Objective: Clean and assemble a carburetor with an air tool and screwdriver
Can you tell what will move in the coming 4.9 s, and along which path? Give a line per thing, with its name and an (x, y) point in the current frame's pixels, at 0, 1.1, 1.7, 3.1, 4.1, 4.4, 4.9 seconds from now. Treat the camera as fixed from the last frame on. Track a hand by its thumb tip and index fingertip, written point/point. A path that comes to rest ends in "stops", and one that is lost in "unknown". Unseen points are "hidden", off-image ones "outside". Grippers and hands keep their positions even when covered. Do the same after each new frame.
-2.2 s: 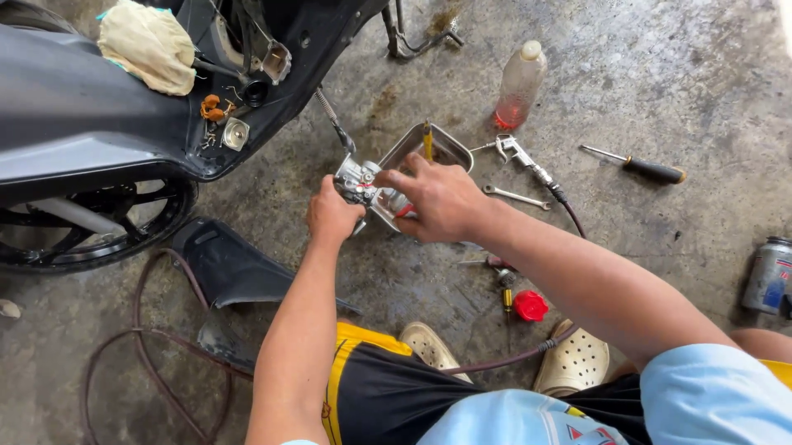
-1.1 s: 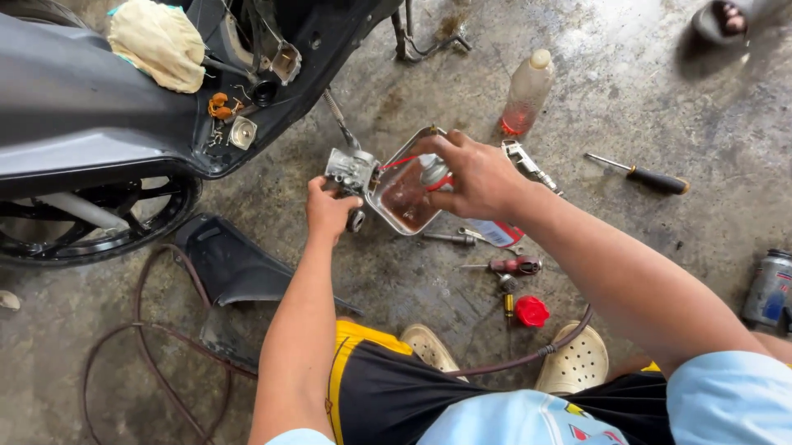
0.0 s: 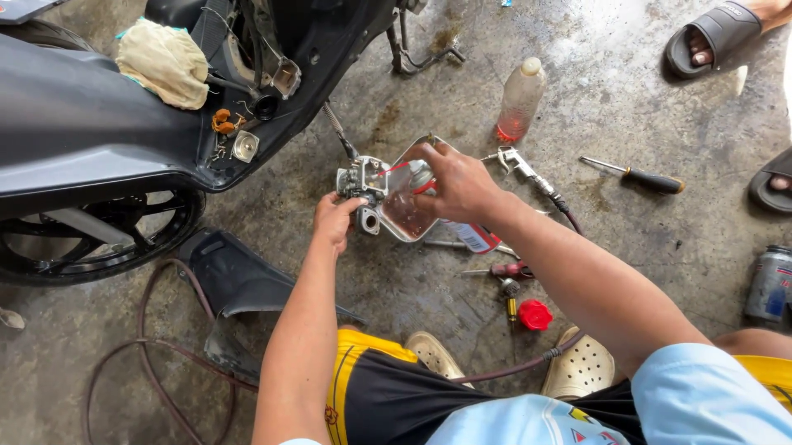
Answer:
right hand: (414, 201)/(406, 158) (415, 200)/(406, 156) (419, 193)/(417, 148) (423, 188)/(425, 153) (417, 192)/(419, 154) stops

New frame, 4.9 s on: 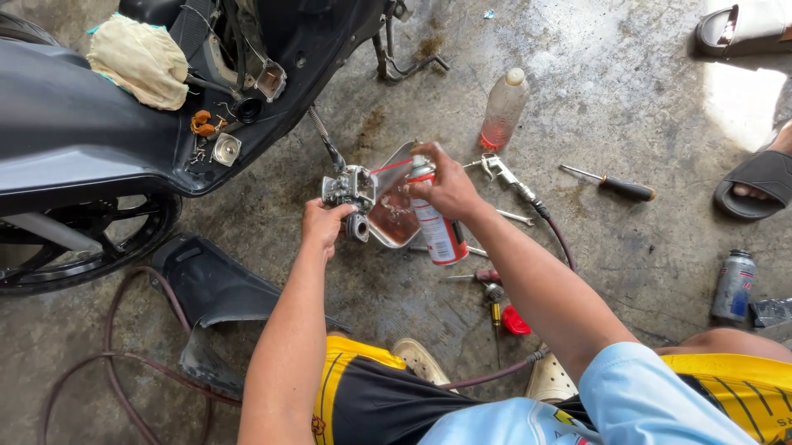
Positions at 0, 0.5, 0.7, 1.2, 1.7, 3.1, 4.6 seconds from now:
silver carburetor: (350, 190) (357, 191) (360, 192) (341, 182) (335, 186) (326, 200) (339, 177)
aerosol can with red straw: (438, 221) (438, 222) (438, 221) (441, 228) (440, 189) (618, 132) (618, 132)
air blow gun with hose: (501, 172) (501, 172) (501, 172) (501, 172) (501, 172) (541, 153) (413, 188)
left hand: (355, 205)/(338, 200) (361, 206)/(348, 202) (361, 207)/(352, 204) (345, 210)/(315, 183) (349, 207)/(315, 192) (329, 222)/(299, 210) (345, 206)/(309, 181)
right hand: (405, 191)/(411, 154) (406, 190)/(413, 154) (406, 191)/(414, 154) (396, 199)/(394, 158) (423, 184)/(426, 130) (529, 164)/(524, 160) (401, 198)/(407, 206)

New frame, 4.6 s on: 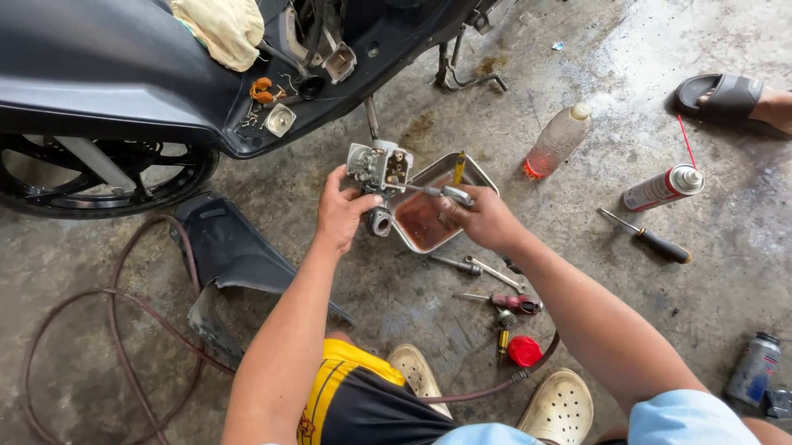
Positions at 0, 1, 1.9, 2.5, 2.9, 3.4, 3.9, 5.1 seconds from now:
silver carburetor: (380, 169) (396, 175) (398, 174) (378, 167) (392, 169) (399, 173) (401, 177) (390, 181)
air blow gun with hose: (455, 195) (472, 204) (474, 204) (492, 196) (479, 196) (477, 202) (479, 206) (464, 214)
left hand: (380, 198)/(349, 167) (393, 208)/(366, 166) (395, 208)/(369, 164) (379, 197)/(348, 160) (392, 201)/(364, 162) (395, 209)/(369, 163) (394, 211)/(371, 164) (405, 191)/(354, 173)
right hand: (440, 202)/(443, 211) (456, 209)/(455, 214) (458, 213)/(454, 214) (478, 205)/(469, 190) (464, 202)/(458, 182) (458, 208)/(455, 205) (460, 211)/(461, 217) (452, 226)/(449, 207)

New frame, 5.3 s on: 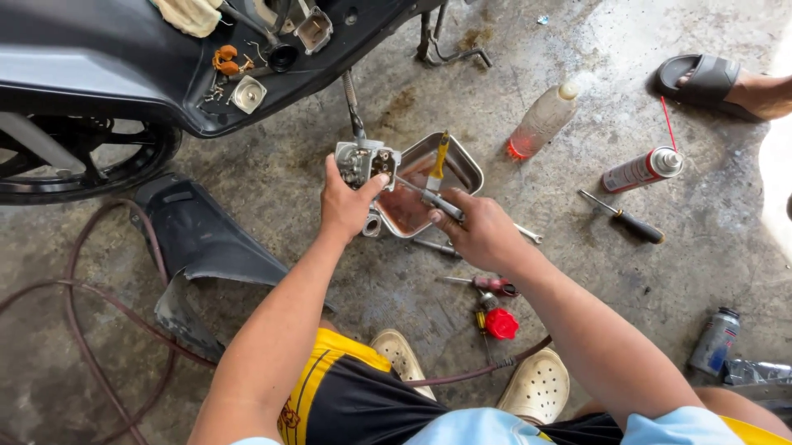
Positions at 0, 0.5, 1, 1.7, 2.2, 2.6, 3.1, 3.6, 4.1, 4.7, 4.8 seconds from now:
silver carburetor: (368, 167) (361, 169) (372, 169) (379, 172) (384, 174) (386, 177) (377, 173) (374, 164) (381, 171) stops
air blow gun with hose: (445, 206) (442, 197) (449, 186) (460, 193) (466, 191) (459, 199) (463, 195) (457, 201) (455, 209) (465, 202) (460, 214)
left hand: (384, 173)/(328, 156) (380, 178)/(324, 161) (389, 183)/(335, 156) (394, 188)/(344, 155) (395, 187)/(356, 160) (395, 195)/(356, 160) (391, 191)/(343, 160) (389, 189)/(338, 150) (391, 187)/(350, 156) (388, 182)/(350, 158) (385, 181)/(351, 160)
right hand: (429, 216)/(429, 201) (428, 204)/(434, 192) (431, 192)/(433, 178) (446, 196)/(443, 200) (450, 198)/(449, 190) (441, 204)/(443, 192) (445, 207)/(445, 196) (441, 210)/(447, 198) (442, 218)/(447, 207) (449, 219)/(454, 206) (445, 225)/(450, 213)

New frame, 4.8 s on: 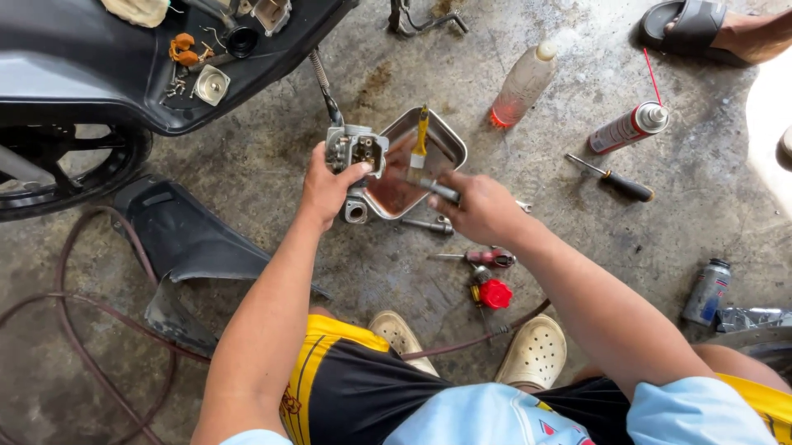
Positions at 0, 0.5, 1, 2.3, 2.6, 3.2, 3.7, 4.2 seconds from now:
silver carburetor: (356, 153) (363, 155) (368, 163) (335, 143) (326, 139) (312, 131) stops
air blow gun with hose: (442, 190) (444, 183) (462, 188) (411, 228) (398, 228) (400, 218) (399, 215) (400, 205)
left hand: (363, 163)/(327, 143) (374, 173)/(338, 143) (372, 193)/(340, 142) (340, 145)/(305, 135) (332, 141)/(290, 139) (329, 136)/(274, 138) stops
right hand: (428, 203)/(432, 190) (422, 199)/(427, 185) (445, 202)/(448, 190) (402, 240)/(409, 218) (395, 241)/(401, 214) (394, 235)/(404, 214) (393, 226)/(403, 209) (389, 220)/(401, 205)

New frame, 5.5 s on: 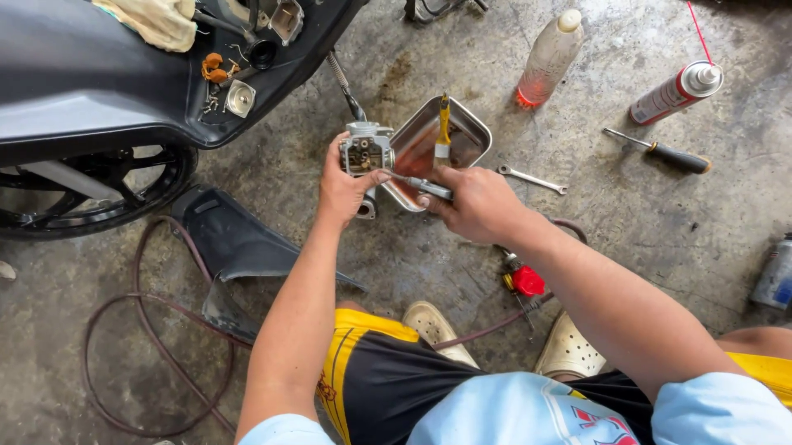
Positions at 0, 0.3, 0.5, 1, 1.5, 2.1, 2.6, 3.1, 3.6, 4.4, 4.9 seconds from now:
silver carburetor: (368, 151) (368, 151) (369, 152) (383, 168) (413, 214) (324, 206) (303, 207) (302, 206) (298, 178) (308, 183) (308, 184)
air blow gun with hose: (432, 188) (422, 189) (418, 191) (482, 154) (506, 144) (516, 213) (429, 178) (422, 187) (390, 208) (403, 186) (393, 179)
left hand: (395, 173)/(347, 132) (393, 171)/(346, 135) (394, 173)/(349, 137) (396, 165)/(367, 139) (372, 199)/(408, 193) (283, 205)/(340, 172) (253, 203)/(338, 197) (253, 201)/(326, 193) (265, 187)/(306, 173) (274, 192)/(293, 172) (278, 192)/(296, 173)
right hand: (421, 200)/(428, 182) (413, 202)/(422, 185) (409, 203)/(420, 186) (464, 164)/(461, 146) (486, 149)/(476, 134) (501, 235)/(484, 213) (409, 201)/(407, 181) (405, 206)/(399, 184) (381, 224)/(388, 200) (385, 201)/(395, 185) (372, 195)/(381, 181)

